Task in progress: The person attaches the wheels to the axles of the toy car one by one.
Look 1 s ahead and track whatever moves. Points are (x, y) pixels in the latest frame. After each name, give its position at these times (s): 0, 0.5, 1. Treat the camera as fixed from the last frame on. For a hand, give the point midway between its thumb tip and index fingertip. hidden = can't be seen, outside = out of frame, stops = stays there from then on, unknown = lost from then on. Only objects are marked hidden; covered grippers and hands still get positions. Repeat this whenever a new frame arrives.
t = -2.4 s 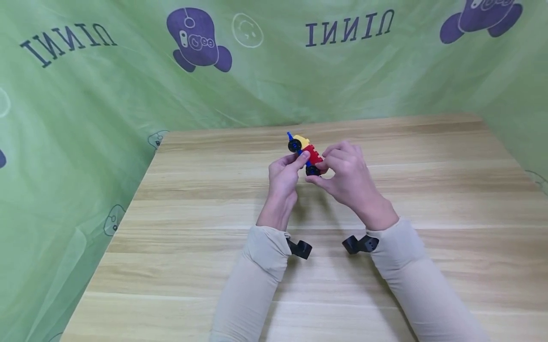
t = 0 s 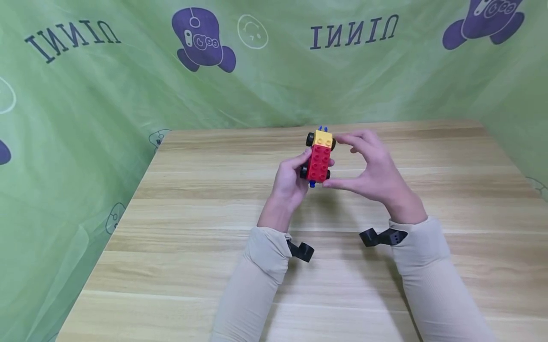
red and yellow toy block car with black wheels: (319, 158) (325, 158) (323, 170)
left hand: (318, 147) (325, 149) (321, 165)

